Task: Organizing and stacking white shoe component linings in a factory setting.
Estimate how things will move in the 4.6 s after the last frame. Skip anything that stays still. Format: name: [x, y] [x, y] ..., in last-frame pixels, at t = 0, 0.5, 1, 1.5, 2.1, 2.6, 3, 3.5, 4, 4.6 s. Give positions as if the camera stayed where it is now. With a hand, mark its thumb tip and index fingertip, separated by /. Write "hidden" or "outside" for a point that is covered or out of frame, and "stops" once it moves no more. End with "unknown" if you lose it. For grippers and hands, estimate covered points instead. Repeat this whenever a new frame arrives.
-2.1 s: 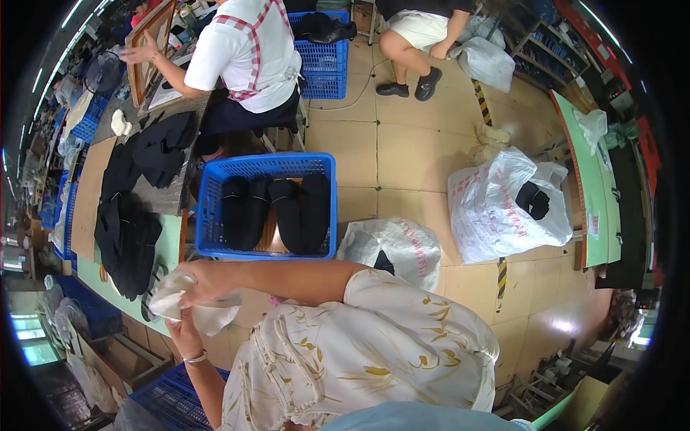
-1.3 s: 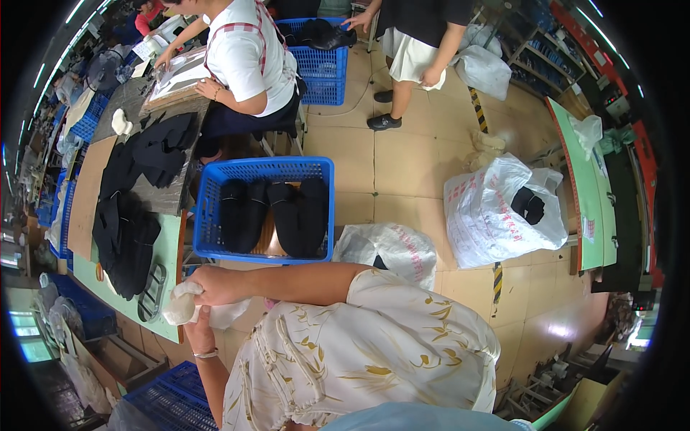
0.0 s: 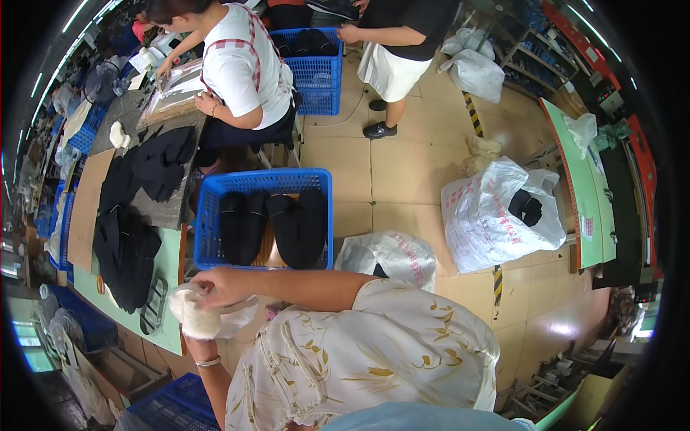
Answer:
stack of white fleece insole linings: [201, 312] [195, 301] [200, 297] [200, 283] [202, 266] [196, 255] [201, 261] [210, 257] [226, 260] [219, 257]
left hand: [202, 309]/[193, 295] [194, 308]/[191, 290] [194, 303]/[189, 285] [198, 290]/[189, 274] [193, 277]/[192, 254] [178, 258]/[187, 247] [179, 254]/[190, 241] [202, 261]/[199, 248] [201, 255]/[214, 247] [196, 253]/[209, 242]
right hand: [201, 305]/[198, 293] [208, 322]/[198, 297] [205, 306]/[194, 285] [204, 289]/[191, 266] [203, 257]/[196, 252] [207, 244]/[205, 241] [206, 250]/[209, 249] [211, 243]/[210, 232] [228, 254]/[229, 239] [217, 254]/[220, 240]

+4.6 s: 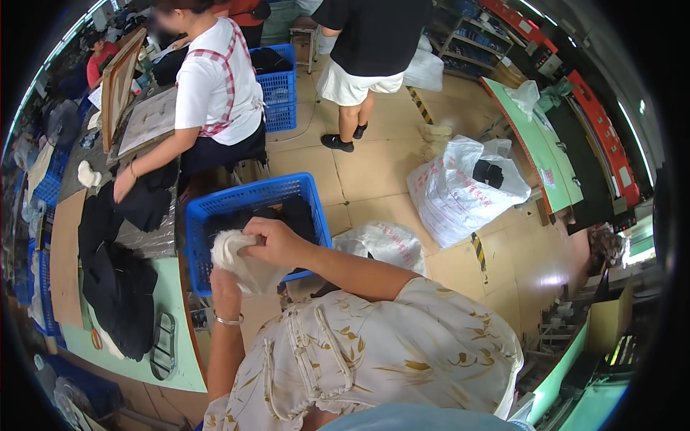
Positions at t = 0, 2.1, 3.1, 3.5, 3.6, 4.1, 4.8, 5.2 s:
stack of white fleece insole linings: [244, 260] [228, 247] [240, 221] [239, 189] [238, 194] [255, 200] [262, 230] [251, 324]
left hand: [218, 261]/[227, 249] [197, 243]/[196, 253] [217, 218]/[215, 227] [242, 190]/[233, 191] [243, 197]/[236, 197] [260, 208]/[242, 203] [273, 244]/[266, 236] [266, 335]/[258, 328]
right hand: [244, 254]/[245, 240] [340, 78]/[350, 64] [271, 169]/[245, 156] [256, 190]/[247, 185] [258, 192]/[250, 188] [269, 191]/[260, 188] [280, 220]/[262, 219] [263, 327]/[256, 318]

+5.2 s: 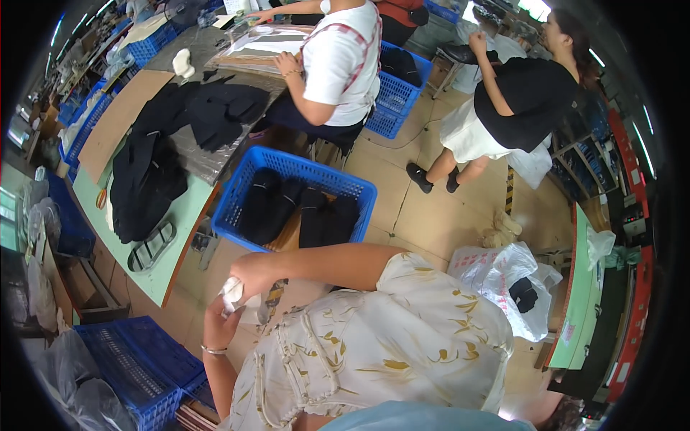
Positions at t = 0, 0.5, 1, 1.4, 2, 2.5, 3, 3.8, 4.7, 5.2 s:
stack of white fleece insole linings: [233, 294] [189, 350] [175, 349] [172, 366] [110, 341] [86, 337] [64, 290] [37, 243] hidden [19, 281]
left hand: [239, 311]/[237, 300] [207, 359]/[201, 348] [174, 359]/[174, 345] [176, 378]/[175, 366] [132, 380]/[116, 371] [116, 371]/[105, 368] [102, 354]/[97, 350] [70, 309]/[69, 309] [58, 316]/[58, 317] [56, 305]/[57, 308]
right hand: [241, 306]/[240, 293] [178, 353]/[174, 347] [165, 350]/[161, 338] [161, 367]/[152, 359] [93, 314]/[90, 308] [70, 317]/[66, 316] [53, 282]/[51, 276] [29, 236]/[29, 234] unknown

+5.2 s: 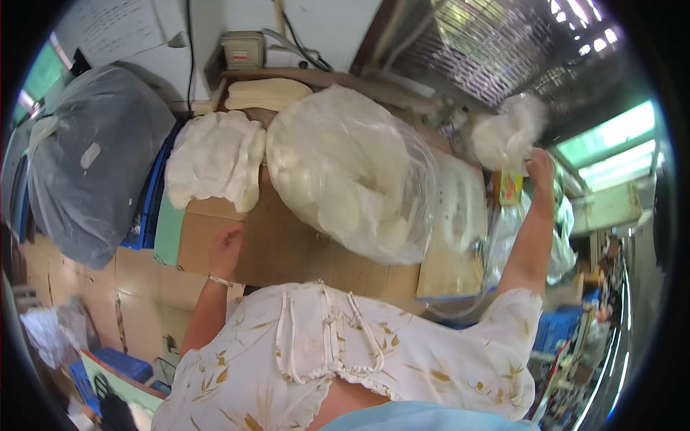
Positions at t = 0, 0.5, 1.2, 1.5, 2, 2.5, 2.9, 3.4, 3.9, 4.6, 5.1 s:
stack of white fleece insole linings: [509, 134] [497, 115] [237, 210] [243, 222] [190, 154] [203, 151] stops
clear plastic bag of white linings: [351, 172] [351, 172] [351, 172] [351, 172] [351, 172] [351, 172] [358, 167] [362, 169] [369, 165] stops
bunch of white fleece insole linings: hidden hidden hidden hidden hidden hidden [378, 148] [373, 148] [367, 143] [372, 147] [392, 156]
left hand: [235, 237]/[236, 231] [230, 233]/[229, 226] [242, 206]/[233, 165] [241, 249]/[245, 224] [195, 159]/[195, 156] [282, 166]/[282, 143] [325, 171]/[306, 144] [349, 158]/[337, 136] [328, 126]/[299, 98] [367, 156]/[354, 144] [379, 148]/[380, 145]
right hand: [542, 155]/[546, 156] [537, 117]/[543, 107] [245, 166]/[224, 152] [236, 172]/[239, 161] [305, 196]/[301, 184] [381, 208]/[374, 200] [396, 138]/[405, 112] [365, 123]/[357, 110] [351, 120]/[352, 103] [380, 158]/[371, 142] [415, 167]/[414, 157]

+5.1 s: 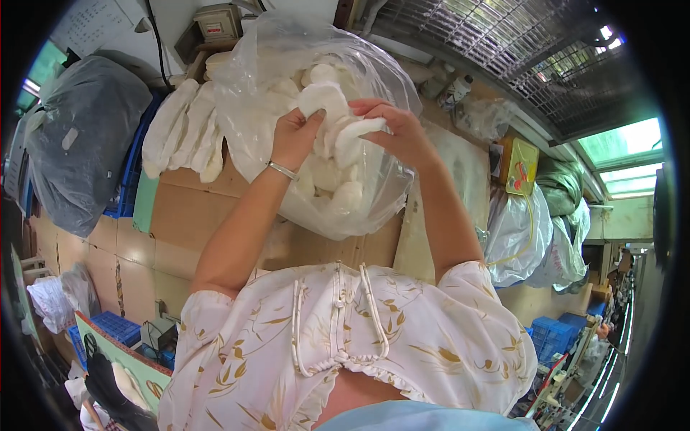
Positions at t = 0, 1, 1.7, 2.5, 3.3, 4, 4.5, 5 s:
bunch of white fleece insole linings: [335, 121] [323, 129] [260, 129] [290, 131] [327, 137] [336, 124] [323, 138] [297, 151]
left hand: [324, 112]/[328, 110] [313, 121]/[315, 117] [232, 120]/[231, 112] [282, 123]/[287, 118] [305, 125]/[306, 125] [318, 112]/[320, 109] [301, 130]/[304, 131] [260, 144]/[258, 156]
right hand: [364, 133]/[363, 121] [346, 116]/[347, 122] [386, 87]/[379, 82] [351, 55]/[346, 58] [391, 149]/[387, 160] [351, 116]/[341, 101] [315, 99]/[309, 89] [316, 103]/[311, 95]

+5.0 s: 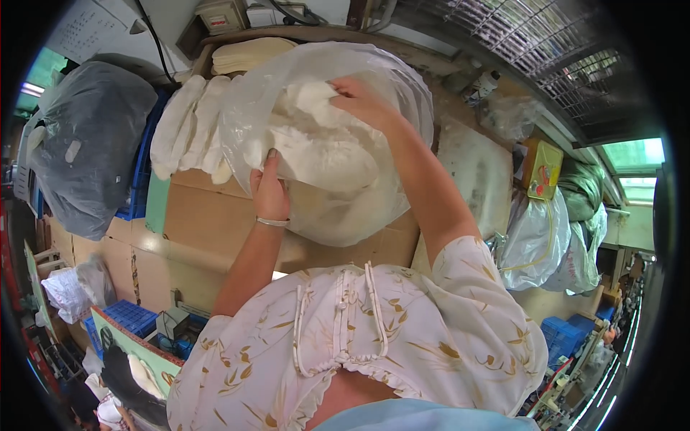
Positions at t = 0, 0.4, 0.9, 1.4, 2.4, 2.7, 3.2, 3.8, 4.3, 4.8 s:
bunch of white fleece insole linings: [313, 157] [326, 113] [348, 74] [426, 64] [591, 125] [633, 109] [627, 109] [525, 197] [500, 157] [509, 149]
left hand: [273, 151]/[271, 164] [308, 98]/[309, 89] [362, 95]/[357, 79] [417, 90]/[415, 38] [379, 194]/[367, 169] [371, 212]/[358, 189] [355, 220]/[342, 196] [524, 204]/[527, 143] [514, 157]/[503, 135] [504, 134]/[494, 124]
right hand: [333, 105]/[328, 95] [407, 96]/[393, 84] [369, 90]/[370, 79] [424, 99]/[420, 62] [617, 131]/[616, 123] [625, 127]/[628, 123] [608, 126]/[611, 113] [556, 169]/[553, 150] [501, 205]/[498, 145] [532, 201]/[534, 169]

